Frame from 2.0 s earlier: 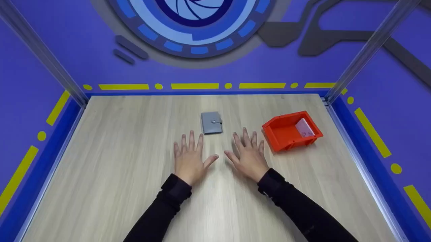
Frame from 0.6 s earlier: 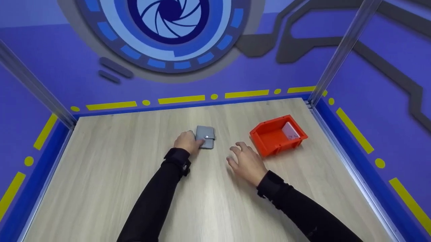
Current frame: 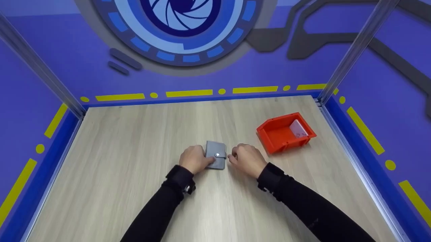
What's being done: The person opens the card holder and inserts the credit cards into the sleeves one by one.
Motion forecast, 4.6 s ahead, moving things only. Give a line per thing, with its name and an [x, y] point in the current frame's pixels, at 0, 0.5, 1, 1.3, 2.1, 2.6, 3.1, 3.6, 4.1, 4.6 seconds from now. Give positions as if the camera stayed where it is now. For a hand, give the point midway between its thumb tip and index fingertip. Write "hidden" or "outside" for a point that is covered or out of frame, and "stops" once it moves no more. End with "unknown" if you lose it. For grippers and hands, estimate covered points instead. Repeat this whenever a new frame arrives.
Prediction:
gray card holder: [215, 155] [215, 165] [213, 165] [214, 165] [217, 165] stops
left hand: [211, 162] [210, 169] [211, 168] [211, 168] [212, 167] [217, 164] [232, 168] [230, 167] [224, 166] [214, 156]
right hand: [234, 160] [224, 167] [224, 168] [224, 168] [241, 161] [239, 163] [238, 162] [234, 161] [237, 160] [234, 158]

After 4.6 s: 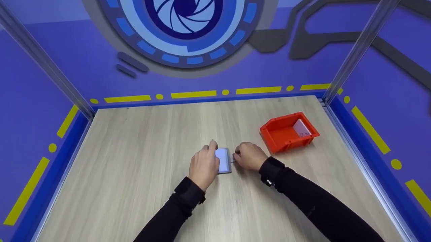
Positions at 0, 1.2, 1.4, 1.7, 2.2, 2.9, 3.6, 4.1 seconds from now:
left hand: [217, 155] [212, 158] [219, 159] [226, 162] [228, 163] [222, 160] [210, 165] [208, 169]

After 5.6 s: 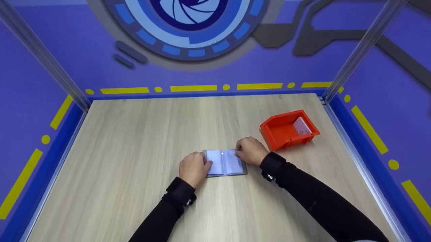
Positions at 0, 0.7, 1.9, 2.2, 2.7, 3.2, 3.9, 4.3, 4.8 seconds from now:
pink credit card: [302, 126] [302, 126] [302, 126] [302, 126] [302, 126] [302, 126] [302, 125] [303, 122] [306, 119]
right hand: [239, 155] [235, 151] [221, 155] [226, 156] [265, 126] [309, 126] [312, 130] [313, 127] [307, 122]

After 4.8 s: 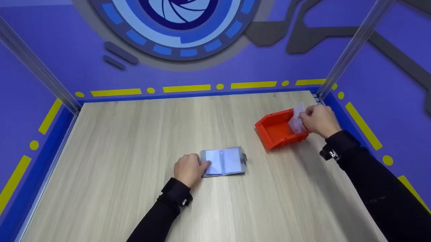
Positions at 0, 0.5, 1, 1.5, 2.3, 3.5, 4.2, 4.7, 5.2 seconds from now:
pink credit card: [300, 117] [257, 116] [228, 149] [228, 156] [224, 158] [215, 161] stops
right hand: [302, 120] [266, 124] [238, 153] [237, 161] [234, 163] [226, 167] [228, 154] [237, 152] [239, 153]

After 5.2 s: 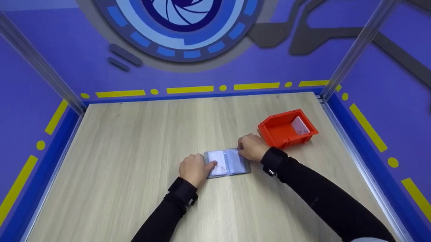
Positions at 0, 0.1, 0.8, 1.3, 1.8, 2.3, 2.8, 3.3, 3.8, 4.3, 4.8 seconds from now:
right hand: [241, 155] [242, 155] [240, 154] [235, 149] [224, 152] [219, 155] [222, 153] [240, 154] [291, 127] [308, 132] [312, 130]

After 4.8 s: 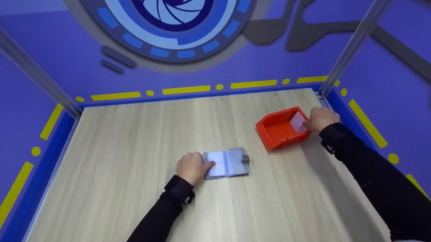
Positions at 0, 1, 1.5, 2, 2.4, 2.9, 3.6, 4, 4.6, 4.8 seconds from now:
pink credit card: [299, 122] [255, 119] [233, 145] [232, 161] [232, 161] [233, 160] [227, 161] [225, 161] [219, 162] [218, 162]
right hand: [310, 127] [265, 127] [243, 152] [243, 164] [242, 165] [243, 164] [239, 164] [238, 164] [233, 166] [231, 167]

